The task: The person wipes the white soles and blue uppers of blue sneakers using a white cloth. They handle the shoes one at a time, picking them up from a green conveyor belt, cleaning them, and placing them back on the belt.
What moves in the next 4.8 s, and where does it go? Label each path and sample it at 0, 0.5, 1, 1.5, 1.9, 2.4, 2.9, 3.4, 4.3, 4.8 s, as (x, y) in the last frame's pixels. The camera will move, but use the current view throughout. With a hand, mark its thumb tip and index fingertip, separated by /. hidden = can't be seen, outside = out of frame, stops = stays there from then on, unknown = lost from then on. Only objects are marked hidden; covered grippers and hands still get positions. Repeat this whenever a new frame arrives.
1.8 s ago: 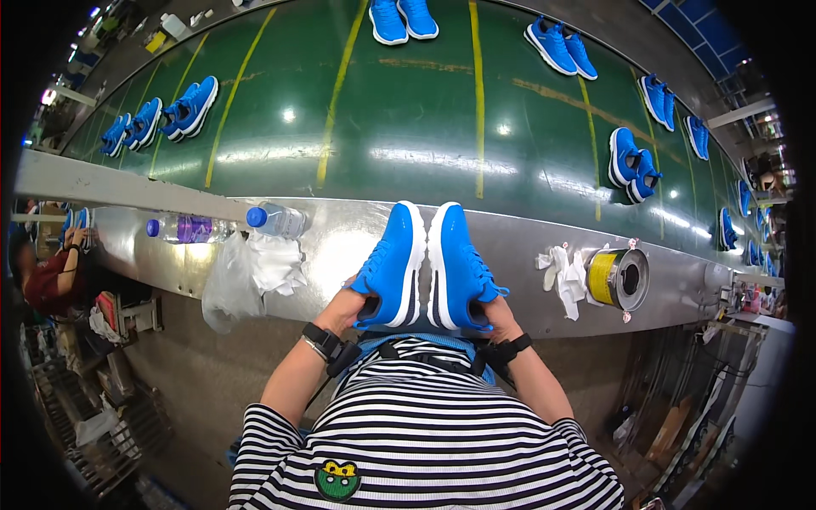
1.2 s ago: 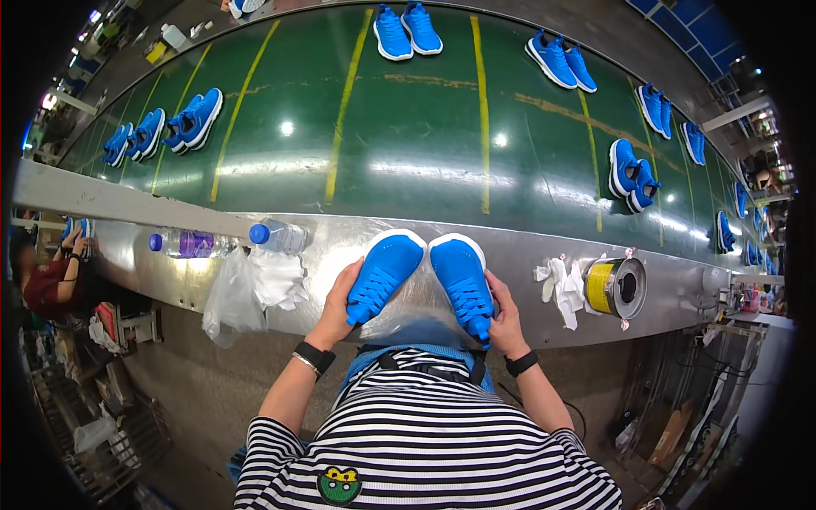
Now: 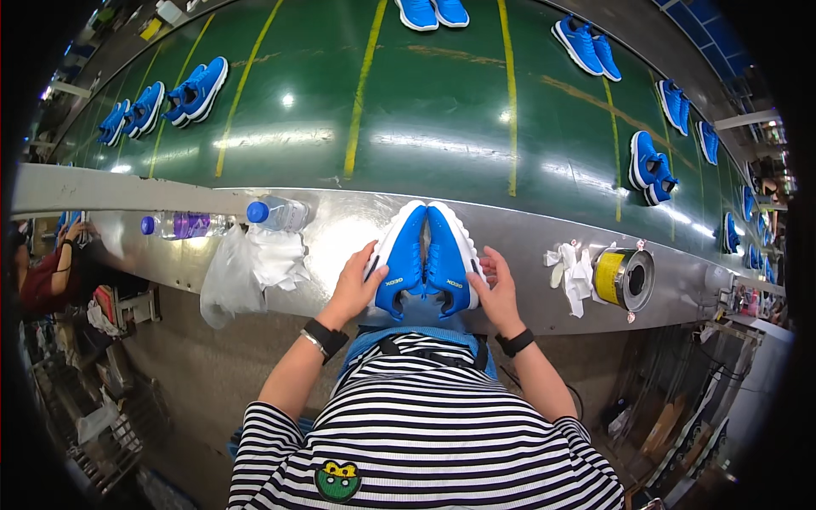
blue sneaker with white sole: (400, 259) (389, 255) (390, 234) (415, 222) (423, 220) (429, 229) (488, 188) (538, 122) (552, 126) (552, 126)
blue sneaker with white sole: (449, 258) (457, 259) (471, 244) (471, 228) (471, 226) (489, 239) (538, 185) (572, 123) (584, 136) (584, 136)
blue sneaker with white sole: (185, 93) (185, 93) (185, 93) (185, 93) (185, 93) (185, 93) (185, 93) (222, 57) (305, 45) (431, 212)
blue sneaker with white sole: (205, 89) (205, 89) (205, 89) (205, 89) (205, 89) (205, 89) (205, 89) (253, 54) (364, 30) (487, 243)
left hand: (386, 272)/(371, 242) (366, 241)/(376, 239) (363, 221)/(376, 220) (388, 211)/(416, 209) (396, 226)/(407, 227) (411, 257)/(410, 247) (448, 204)/(440, 192) (243, 86)/(240, 82) (334, 90)/(322, 66) (428, 281)/(420, 254)
right hand: (466, 277)/(486, 248) (480, 253)/(473, 242) (500, 233)/(482, 232) (501, 215)/(469, 210) (490, 233)/(481, 229) (445, 301)/(437, 270) (511, 245)/(510, 224) (572, 182)/(575, 160) (755, 290)/(758, 273) unknown

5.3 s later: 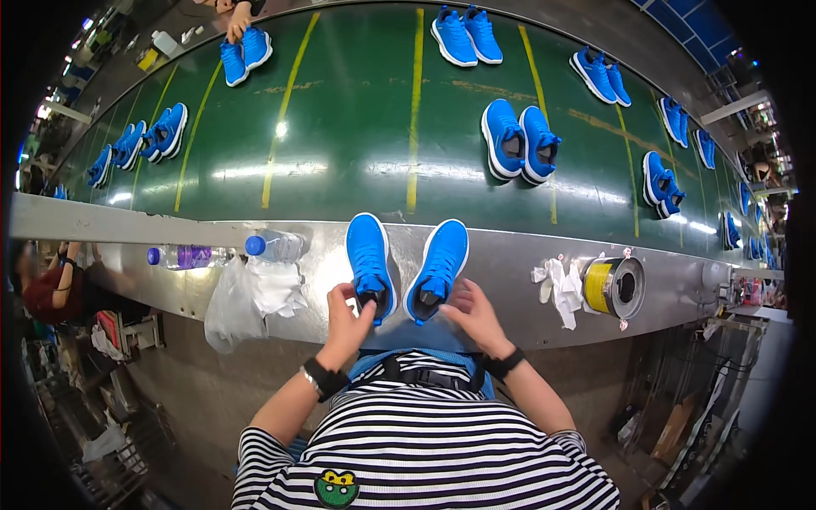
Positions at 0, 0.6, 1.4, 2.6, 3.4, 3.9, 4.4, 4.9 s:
blue sneaker with white sole: (370, 264) (382, 285) (374, 286) (381, 289) (356, 262) (363, 253) (363, 247) (373, 255)
blue sneaker with white sole: (437, 269) (441, 282) (448, 291) (432, 286) (438, 256) (424, 253) (437, 257) (444, 265)
small white cloth: (541, 278) (541, 278) (541, 278) (541, 278) (541, 278) (541, 278) (541, 278) (528, 265)
left hand: (370, 303)/(353, 285) (372, 311)/(379, 295) (362, 304)/(353, 267) (363, 276)/(368, 268) (334, 242)/(357, 248) (343, 237)/(367, 236) (346, 232)/(372, 232) (336, 243)/(359, 242)
right hand: (446, 302)/(461, 277) (455, 306)/(448, 292) (459, 311)/(470, 278) (455, 283)/(451, 272) (474, 245)/(459, 241) (462, 241)/(440, 238) (461, 262)/(446, 263) (528, 268)/(530, 268)

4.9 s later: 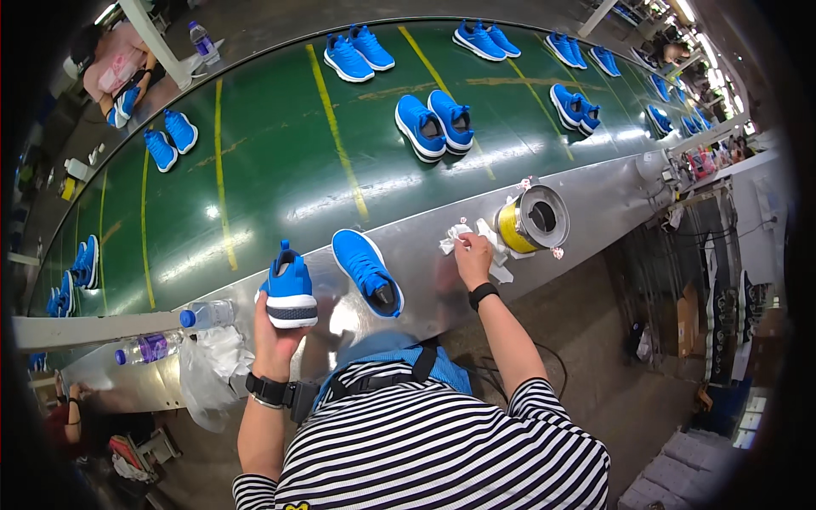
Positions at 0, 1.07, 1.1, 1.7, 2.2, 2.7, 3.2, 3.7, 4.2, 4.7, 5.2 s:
blue sneaker with white sole: (289, 288) (341, 276) (341, 277) (345, 263) (325, 300) (315, 354) (317, 354) (315, 348) (308, 350) (314, 353) (295, 320)
small white cloth: (456, 238) hidden hidden (543, 219) (370, 318) (338, 360) (340, 357) (335, 355) (304, 361) (318, 376) (300, 343)
left hand: (264, 291)/(284, 282) (304, 281)/(324, 270) (306, 280)/(326, 269) (308, 266)/(332, 253) (298, 292)/(327, 286) (306, 339)/(329, 340) (314, 342)/(333, 348) (305, 335)/(329, 342) (297, 343)/(326, 348) (299, 343)/(327, 346) (282, 317)/(311, 313)
right hand: (458, 241)/(460, 240) (526, 221)/(522, 223) (525, 221)/(522, 223) (546, 217)/(545, 214) (374, 311)/(367, 302) (338, 360)/(339, 351) (344, 365)/(343, 357) (337, 359)/(338, 351) (315, 360)/(313, 355) (339, 375)/(331, 372) (313, 337)/(310, 331)

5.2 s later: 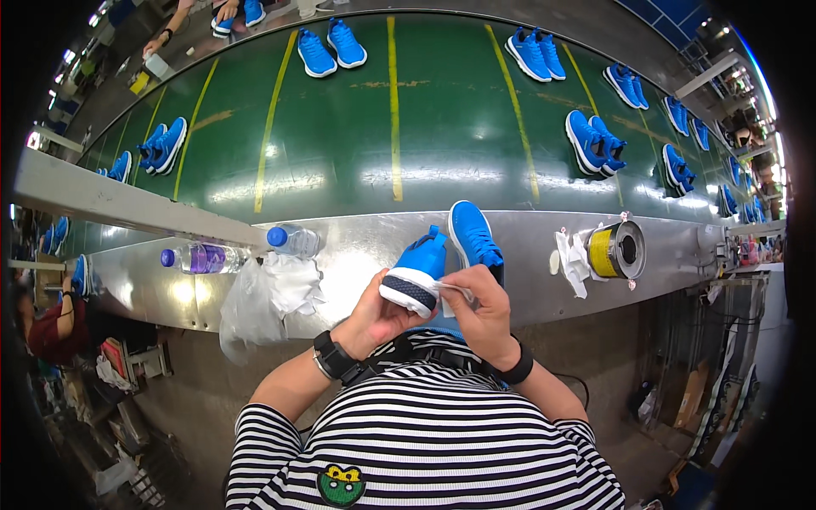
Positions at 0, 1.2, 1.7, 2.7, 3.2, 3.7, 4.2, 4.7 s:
blue sneaker with white sole: (416, 273) (396, 247) (397, 248) (393, 241) (391, 252) (392, 244) stops
blue sneaker with white sole: (476, 240) (476, 240) (476, 240) (503, 212) (505, 220) (505, 258) (483, 261) (486, 267)
small white cloth: (449, 295) (535, 275) (539, 271) (539, 271) (539, 271) (530, 273) (523, 274) (514, 276)
left hand: (390, 266)/(421, 271) (380, 252)/(422, 256) (382, 251)/(422, 252) (369, 235)/(408, 239) (370, 263)/(376, 259) (494, 288)/(521, 224) (484, 290)/(496, 240) (491, 291)/(503, 243)
right hand: (442, 294)/(443, 287) (537, 273)/(537, 267) (518, 290)/(524, 264) (539, 212)/(520, 213) (546, 223)/(522, 221) (547, 244)/(523, 245) (529, 263)/(529, 258) (516, 273)/(516, 269)

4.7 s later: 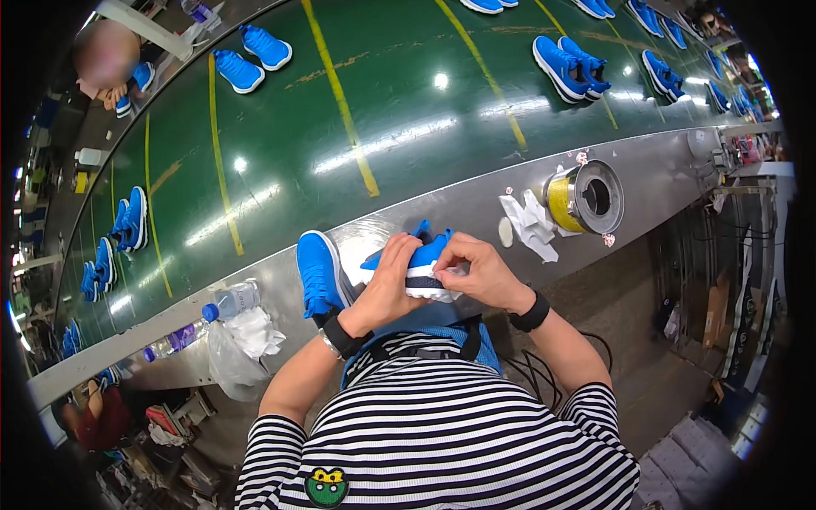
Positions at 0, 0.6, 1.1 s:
blue sneaker with white sole: (421, 265) (400, 254) (358, 249)
small white cloth: (449, 273) (444, 281) (369, 249)
left hand: (428, 295)/(423, 243) (403, 287)/(381, 231) (357, 287)/(339, 235)
right hand: (443, 277)/(442, 271) (433, 273)/(433, 269) (380, 260)/(376, 250)

